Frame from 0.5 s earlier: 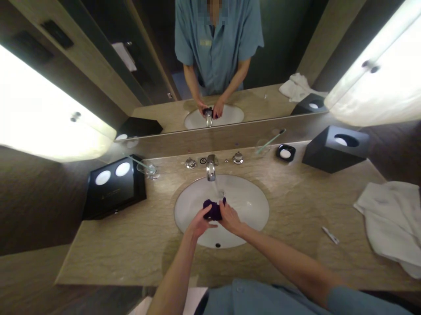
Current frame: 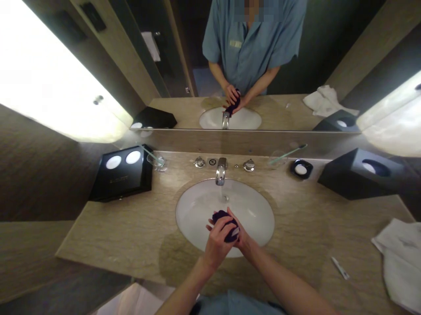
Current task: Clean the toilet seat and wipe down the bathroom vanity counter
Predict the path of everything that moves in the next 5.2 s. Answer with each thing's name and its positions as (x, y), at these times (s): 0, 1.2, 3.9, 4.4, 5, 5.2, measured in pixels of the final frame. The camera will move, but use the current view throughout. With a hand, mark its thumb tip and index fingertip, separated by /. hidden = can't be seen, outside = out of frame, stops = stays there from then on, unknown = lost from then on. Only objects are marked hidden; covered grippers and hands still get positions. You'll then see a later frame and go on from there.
purple cleaning cloth: (225, 224) hidden hidden (206, 280) (142, 258) (153, 245)
left hand: (233, 232)/(234, 227) (233, 223)/(230, 231) unknown
right hand: (225, 210)/(217, 217) (201, 256)/(203, 260) unknown

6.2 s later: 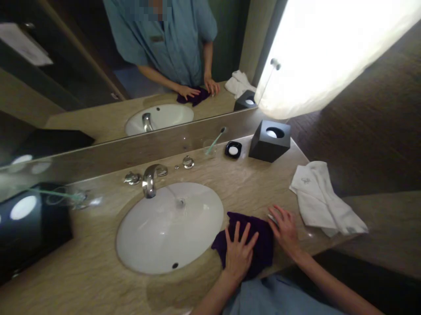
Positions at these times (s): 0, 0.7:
purple cleaning cloth: (245, 243) (262, 183)
left hand: (253, 247)/(256, 231) (261, 166)/(257, 159)
right hand: (268, 224)/(265, 212) (266, 186)/(274, 175)

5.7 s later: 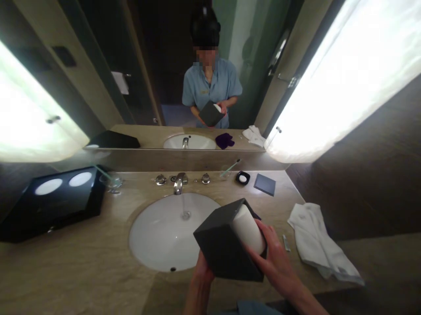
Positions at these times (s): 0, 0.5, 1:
black cube tissue box: (230, 240) (276, 191) (271, 179)
right hand: (247, 242)/(252, 221) (262, 203)/(260, 202) (264, 189)/(256, 189)

